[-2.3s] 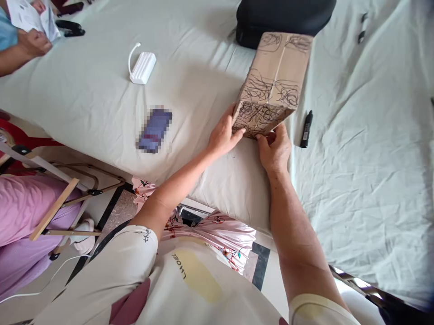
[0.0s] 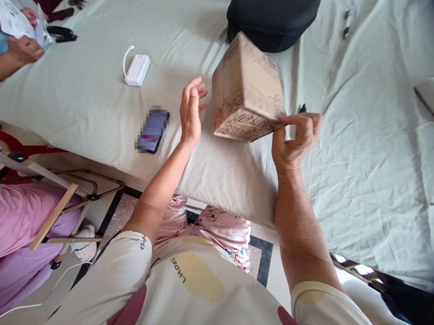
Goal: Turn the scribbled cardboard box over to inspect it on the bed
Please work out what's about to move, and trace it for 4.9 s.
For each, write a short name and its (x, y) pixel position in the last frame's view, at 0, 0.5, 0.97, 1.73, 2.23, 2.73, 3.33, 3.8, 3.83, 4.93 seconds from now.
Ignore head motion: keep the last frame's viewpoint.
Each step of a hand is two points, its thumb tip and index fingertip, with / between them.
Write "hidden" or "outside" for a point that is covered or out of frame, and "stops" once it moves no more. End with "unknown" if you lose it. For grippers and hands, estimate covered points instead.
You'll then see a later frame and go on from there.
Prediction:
scribbled cardboard box: (247, 90) (241, 103) (240, 101) (252, 99) (254, 104) (252, 109) (247, 97) (248, 95) stops
left hand: (186, 89)/(198, 78) (216, 127)/(221, 95) (214, 118)/(218, 97) (189, 105)/(209, 91) (193, 99)/(217, 106) unknown
right hand: (278, 124)/(277, 122) (255, 128)/(264, 118) (240, 139)/(258, 113) (265, 132)/(275, 102) (298, 118)/(284, 124) (292, 121)/(290, 131) (265, 126)/(273, 118) (265, 131)/(274, 114) (265, 131)/(274, 114) (273, 129)/(270, 128)

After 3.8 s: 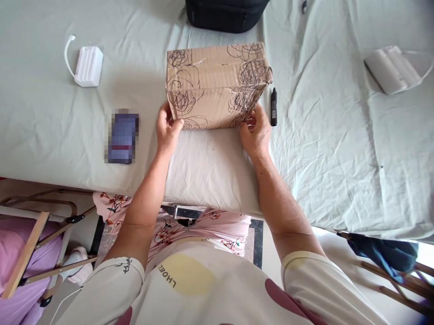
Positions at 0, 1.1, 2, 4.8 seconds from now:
scribbled cardboard box: (217, 86) (216, 85) (213, 91) (243, 83)
left hand: (183, 115)/(175, 100) (185, 116)/(168, 92) (205, 133)/(207, 116) (207, 129)/(195, 98)
right hand: (241, 120)/(246, 102) (246, 122)/(243, 119) (252, 113)/(250, 103) (217, 131)/(224, 110)

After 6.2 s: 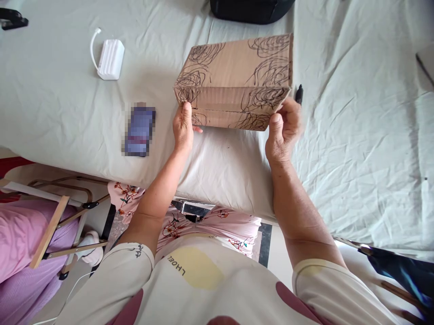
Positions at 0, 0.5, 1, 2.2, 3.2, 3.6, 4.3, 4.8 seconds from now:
scribbled cardboard box: (236, 83) (244, 66) (249, 79) (231, 85) (242, 84) (233, 80) (245, 71) (252, 63)
left hand: (182, 105)/(192, 98) (200, 109)/(198, 102) (226, 125)/(194, 100) (193, 105)/(181, 86) (230, 125)/(227, 105) (216, 118)/(214, 99) (201, 111)/(203, 92) (204, 104)/(206, 97)

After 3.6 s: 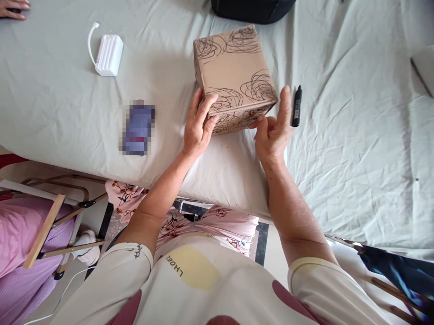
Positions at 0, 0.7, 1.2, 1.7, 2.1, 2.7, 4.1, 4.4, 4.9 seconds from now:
scribbled cardboard box: (234, 79) (246, 71) (253, 62) (253, 69) (250, 63) (254, 64) (244, 90) (242, 90) (236, 89)
left hand: (216, 117)/(214, 98) (201, 109)/(204, 91) (204, 103)/(206, 96) (198, 101)/(204, 99) (191, 97)/(199, 98) (188, 97)/(204, 109) (189, 101)/(193, 109) (189, 101)/(192, 109) (186, 106)/(185, 103)
right hand: (259, 117)/(277, 88) (274, 115)/(287, 87) (232, 135)/(255, 96) (234, 140)/(258, 99) (258, 119)/(269, 98) (302, 108)/(297, 93) (295, 110)/(285, 104) (292, 112)/(283, 104) (278, 115)/(268, 111)

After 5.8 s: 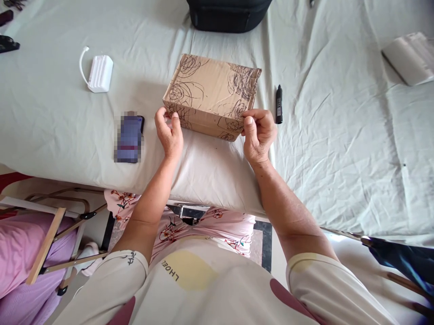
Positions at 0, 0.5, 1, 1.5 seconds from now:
left hand: (173, 113)/(168, 108) (196, 120)/(181, 95) (223, 131)/(209, 120) (203, 129)/(203, 117)
right hand: (250, 118)/(239, 113) (237, 123)/(232, 120) (228, 125)/(223, 119) (250, 111)/(249, 107)

